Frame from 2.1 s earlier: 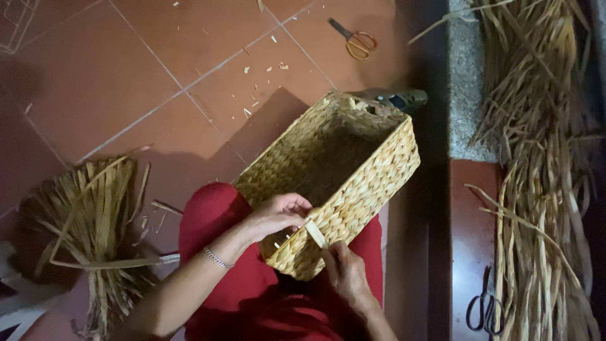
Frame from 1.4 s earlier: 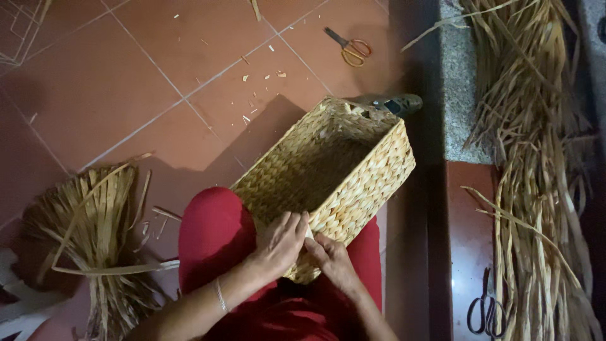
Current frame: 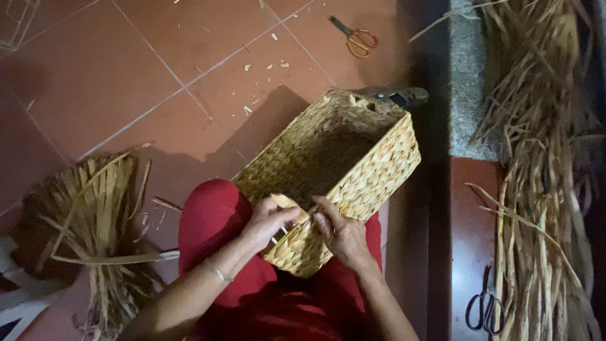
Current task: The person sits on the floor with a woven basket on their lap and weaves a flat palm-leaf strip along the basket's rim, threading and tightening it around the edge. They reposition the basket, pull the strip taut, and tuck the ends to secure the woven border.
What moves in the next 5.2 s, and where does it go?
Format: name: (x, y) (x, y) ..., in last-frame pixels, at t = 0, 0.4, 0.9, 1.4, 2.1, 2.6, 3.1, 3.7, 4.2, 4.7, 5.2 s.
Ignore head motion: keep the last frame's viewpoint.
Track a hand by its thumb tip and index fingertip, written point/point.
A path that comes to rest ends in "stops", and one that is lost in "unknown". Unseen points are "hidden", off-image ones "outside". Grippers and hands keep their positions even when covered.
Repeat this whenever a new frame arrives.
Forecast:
short flat palm-leaf strip: (289, 205) (297, 211) (299, 215) (301, 216) (302, 220) (303, 223) (305, 233) hidden hidden hidden (316, 244)
left hand: (298, 211)/(299, 211) (298, 207)/(296, 195) (287, 210)/(296, 210) (294, 219)/(297, 213) (296, 227)/(297, 220) (298, 228)/(299, 226) (310, 222)/(303, 220) (294, 232)/(297, 220) (296, 226)/(295, 225) (289, 232)/(294, 222) (293, 222)/(296, 225)
right hand: (314, 218)/(316, 196) (306, 225)/(314, 198) (302, 235)/(317, 200) (305, 235)/(319, 202) (308, 235)/(325, 197) (300, 241)/(303, 240) (307, 249)/(309, 245) (301, 236)/(299, 246) (299, 243)/(302, 251) (290, 239)/(296, 242) (328, 241)/(323, 244)

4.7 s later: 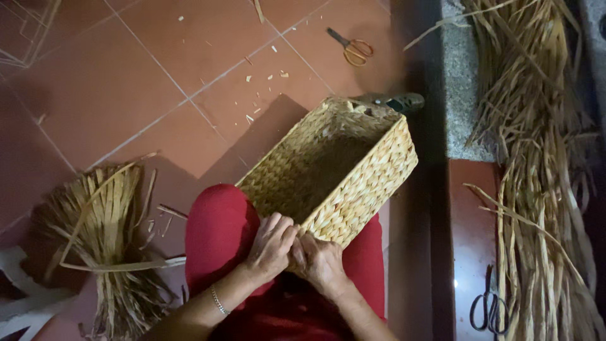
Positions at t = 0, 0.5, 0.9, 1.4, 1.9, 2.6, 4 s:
short flat palm-leaf strip: hidden (319, 249) (298, 232) (298, 229) (299, 227) (304, 231) hidden
left hand: (293, 236)/(298, 226) (297, 227)/(300, 230) (299, 224)/(289, 222) (292, 225)/(299, 225) (293, 221)/(295, 221) (303, 228)/(300, 225) (300, 226)/(294, 215)
right hand: (294, 243)/(300, 246) (331, 245)/(326, 248) (306, 260)/(301, 235) (309, 257)/(301, 231) (306, 256)/(302, 233) (303, 251)/(300, 236) (297, 247)/(299, 243)

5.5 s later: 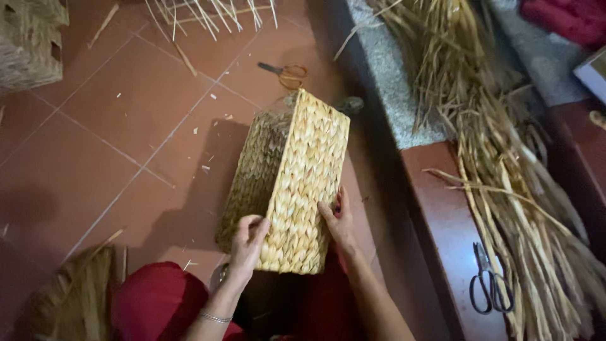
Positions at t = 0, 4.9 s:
woven rectangular basket: (287, 185) (279, 168)
left hand: (267, 220)/(265, 218) (251, 210)/(241, 205)
right hand: (319, 197)/(340, 177) (460, 186)/(463, 185)

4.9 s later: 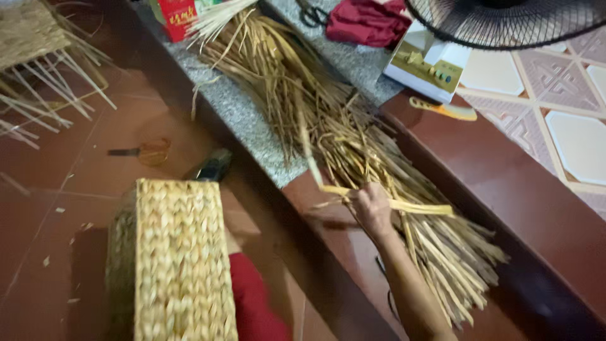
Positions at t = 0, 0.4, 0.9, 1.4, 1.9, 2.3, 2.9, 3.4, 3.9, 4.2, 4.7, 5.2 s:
woven rectangular basket: (172, 260) (171, 284) (158, 296) stops
long palm-leaf strip: (320, 185) (191, 322) outside outside outside outside outside outside outside outside outside outside
left hand: (166, 318)/(153, 316) outside/(153, 331) outside outside outside outside outside outside outside outside outside outside
right hand: (354, 194)/(355, 193) (244, 296)/(252, 301) outside (245, 303)/(239, 299) outside outside outside outside outside outside outside (269, 327)/(264, 332)

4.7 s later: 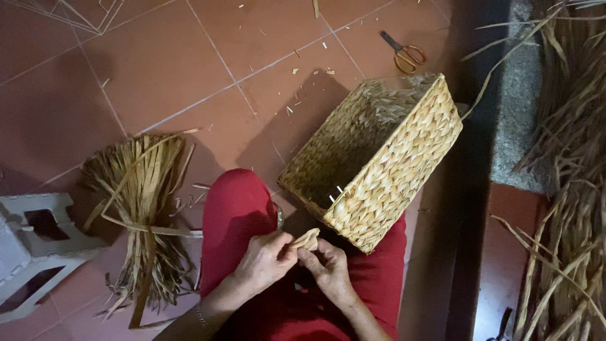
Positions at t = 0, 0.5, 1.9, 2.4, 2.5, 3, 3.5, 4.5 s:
long palm-leaf strip: (301, 242) (285, 229) (340, 234) (411, 245) (406, 246) (392, 259) (424, 278) (410, 276)
black scissors: (504, 326) (504, 326) (504, 326) (504, 326) (504, 326) (504, 326) (494, 335) outside
left hand: (293, 248)/(288, 244) (219, 194)/(226, 193) (355, 277)/(356, 267) (387, 268)/(394, 259) (383, 269)/(393, 263) (342, 288)/(348, 296) (303, 302)/(301, 306) (339, 262)/(345, 265)
right hand: (301, 253)/(300, 253) (369, 247)/(362, 245) (355, 266)/(363, 237) (408, 221)/(413, 210) (413, 224)/(412, 212) (421, 229)/(420, 225) (520, 238)/(524, 231) (486, 335)/(493, 338)

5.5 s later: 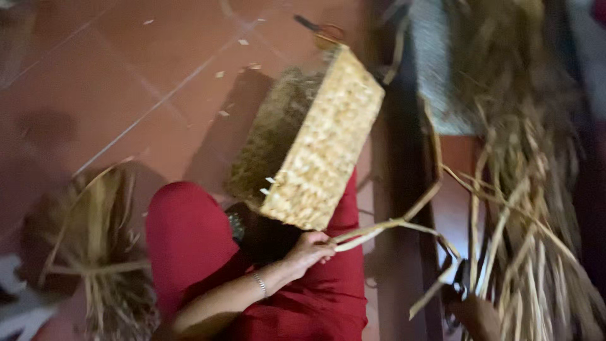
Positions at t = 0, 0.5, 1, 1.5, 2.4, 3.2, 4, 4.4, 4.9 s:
long palm-leaf strip: (398, 224) (402, 222) (402, 229) (401, 231) (413, 236) (391, 241) (362, 228) (358, 234) (361, 234)
brown palm-leaf offcut: hidden hidden hidden hidden (420, 170) (395, 169) stops
black scissors: (456, 282) (444, 302) (359, 306) (350, 304) (388, 308) (470, 274) (480, 264) stops
left hand: (340, 246)/(339, 246) (334, 247)/(333, 235) (337, 258)/(333, 244) (335, 263)/(332, 249) (352, 257)/(359, 229) (304, 216)/(310, 215) (272, 197)/(271, 188) (286, 185)/(287, 182) (292, 189)/(294, 184)
right hand: (439, 280)/(461, 292) (444, 300)/(445, 282) (374, 315)/(345, 296) (344, 310)/(341, 288) (395, 309)/(383, 296) (452, 269)/(480, 263) (313, 214)/(312, 211) (311, 195)/(309, 195) (303, 193)/(305, 199)

